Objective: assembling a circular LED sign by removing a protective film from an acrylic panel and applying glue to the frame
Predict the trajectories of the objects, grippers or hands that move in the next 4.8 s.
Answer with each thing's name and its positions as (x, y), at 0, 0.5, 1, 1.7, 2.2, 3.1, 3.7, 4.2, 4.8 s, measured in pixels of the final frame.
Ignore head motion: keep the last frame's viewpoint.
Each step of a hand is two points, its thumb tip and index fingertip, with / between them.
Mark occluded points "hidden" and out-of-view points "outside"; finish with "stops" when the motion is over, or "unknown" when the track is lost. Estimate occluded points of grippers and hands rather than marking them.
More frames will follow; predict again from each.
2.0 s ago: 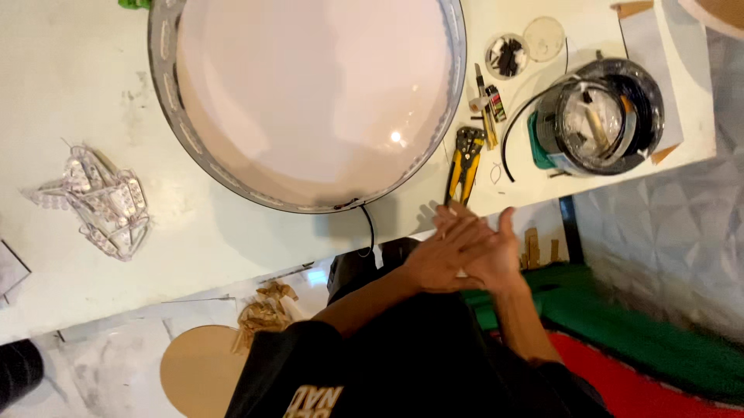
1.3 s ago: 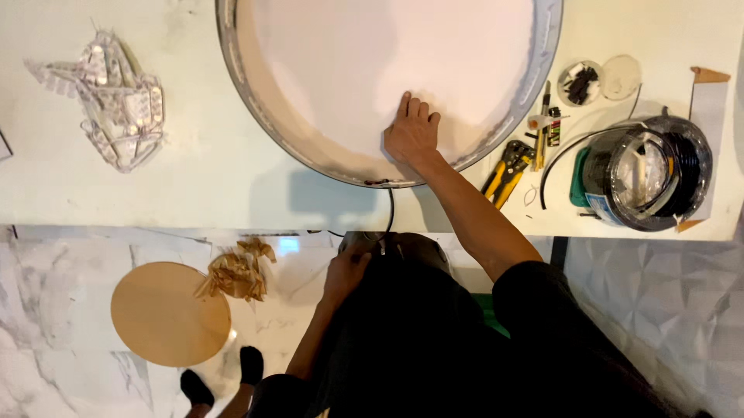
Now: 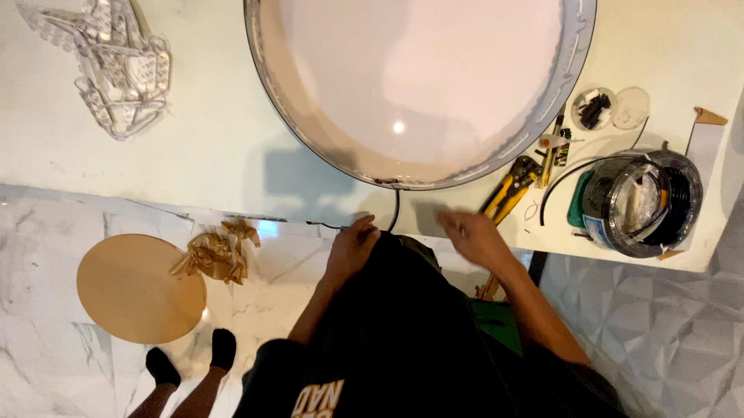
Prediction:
left hand: (380, 230)/(374, 217) (359, 190)/(323, 174) (356, 188)/(323, 172) (338, 197)/(310, 185) (340, 188)/(316, 177) (342, 171)/(315, 167) (345, 169)/(310, 160) (350, 165)/(313, 157) (333, 180)/(322, 171)
right hand: (444, 222)/(437, 216) (411, 128)/(414, 96) (403, 113)/(403, 107) (422, 65)/(413, 58) (439, 94)/(445, 90) (417, 131)/(407, 101) (418, 124)/(426, 107) (479, 253)/(474, 245) (460, 244)/(452, 240)

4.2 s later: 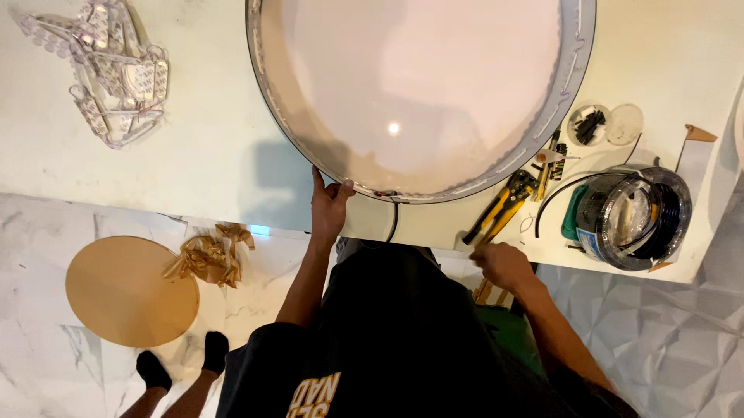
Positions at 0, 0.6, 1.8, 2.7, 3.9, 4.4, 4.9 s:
round LED sign frame with white acrylic panel: (420, 46) (420, 46) (420, 46) (420, 46) (428, 27) (422, 39) (424, 37)
left hand: (351, 178)/(313, 168) (334, 193)/(322, 182) (453, 273)/(456, 222) (346, 175)/(335, 179) (291, 127)/(273, 102) (285, 123)/(270, 104) (288, 130)/(266, 100)
right hand: (476, 265)/(471, 257) (458, 256)/(450, 252) (532, 205)/(465, 175) (510, 104)/(510, 100) (533, 143)/(569, 136) (508, 146)/(542, 145) (508, 150)/(540, 146)

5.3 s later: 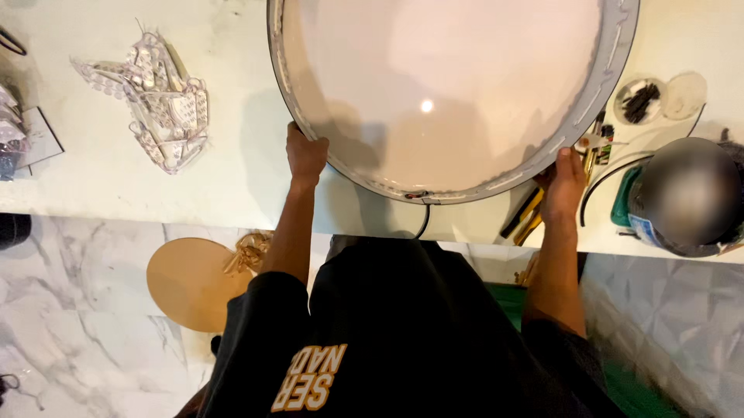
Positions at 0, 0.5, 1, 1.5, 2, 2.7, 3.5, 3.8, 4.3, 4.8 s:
round LED sign frame with white acrylic panel: (451, 39) (452, 40) (451, 44) (437, 49) (427, 42) (463, 52) (461, 39) stops
small white glue bottle: (592, 140) (592, 140) (592, 140) (592, 140) (593, 144) (426, 130) (368, 138) (364, 139) (359, 140) (354, 141)
left hand: (321, 146)/(307, 127) (320, 140)/(306, 125) (324, 141)/(308, 123) (334, 133)/(303, 111) (332, 137)/(317, 115) (314, 150)/(322, 148) (312, 138)/(318, 147) (319, 136)/(319, 146) (319, 132)/(320, 146) (314, 138)/(321, 147)
right hand: (566, 147)/(567, 139) (559, 171)/(546, 164) (543, 190)/(539, 182) (525, 189)/(525, 184) (572, 147)/(615, 141) (420, 141)/(415, 114) (369, 144)/(367, 135) (367, 142)/(363, 138) (360, 144)/(358, 138) (353, 143)/(355, 140)

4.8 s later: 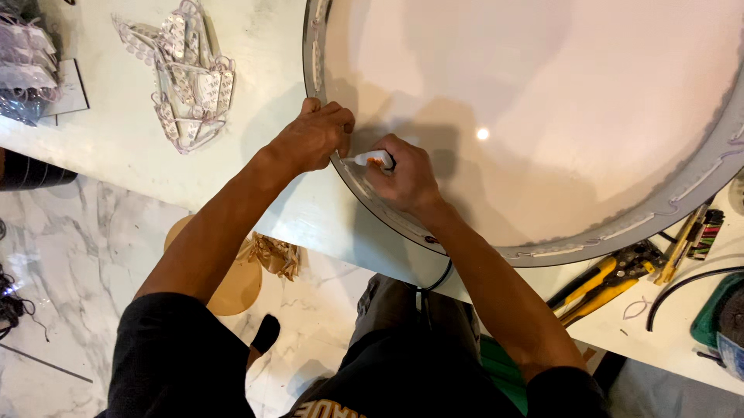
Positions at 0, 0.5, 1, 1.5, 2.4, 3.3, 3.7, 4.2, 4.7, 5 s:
round LED sign frame with white acrylic panel: (535, 58) (538, 56) (539, 67) (495, 43) (546, 56) (540, 58) (544, 56) (535, 52) stops
small white glue bottle: (373, 159) (400, 153) (629, 231) (708, 247) (690, 229) stops
left hand: (333, 145)/(338, 157) (336, 146)/(340, 156) (328, 144)/(332, 152) (312, 153)/(338, 155) (321, 149)/(341, 156) (333, 148)/(338, 153) (328, 153)/(345, 148) (331, 150)/(347, 147) (332, 152)/(347, 145) (322, 150)/(345, 144)
right hand: (371, 161)/(374, 158) (407, 158)/(403, 146) (604, 235)/(624, 221) (682, 236)/(713, 238) (623, 258)/(628, 254) (343, 194)/(348, 165) (345, 194)/(347, 163) (343, 194)/(346, 157) (340, 196)/(349, 157) (347, 198)/(345, 162)

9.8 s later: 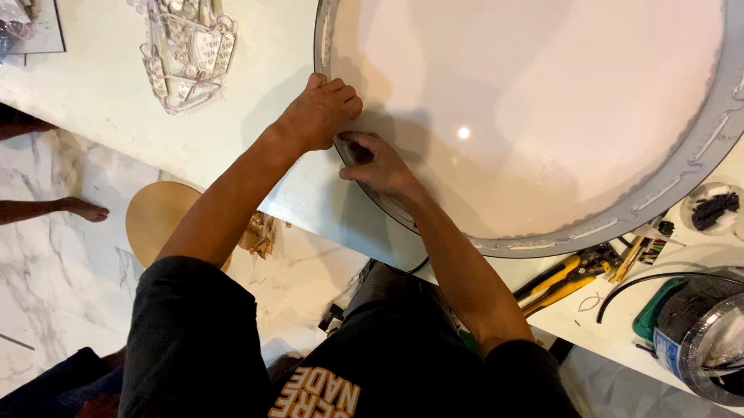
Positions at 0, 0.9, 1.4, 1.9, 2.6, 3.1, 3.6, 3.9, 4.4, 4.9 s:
round LED sign frame with white acrylic panel: (537, 53) (535, 57) (535, 54) (534, 55) (534, 53) (536, 52) (536, 53) (536, 53) (544, 35) (530, 49)
left hand: (323, 128)/(346, 117) (326, 127)/(345, 114) (320, 124)/(340, 115) (323, 131)/(342, 117) (321, 127)/(343, 117) (322, 126)/(343, 116) (321, 126)/(343, 115) (324, 126)/(343, 116) (306, 99)/(341, 61) (324, 40)/(321, 46)
right hand: (343, 173)/(340, 139) (344, 175)/(338, 142) (343, 175)/(337, 143) (342, 174)/(337, 141) (342, 174)/(339, 141) (344, 173)/(339, 139) (343, 174)/(336, 143) (338, 171)/(356, 132) (527, 233)/(540, 222) (504, 242)/(555, 242)

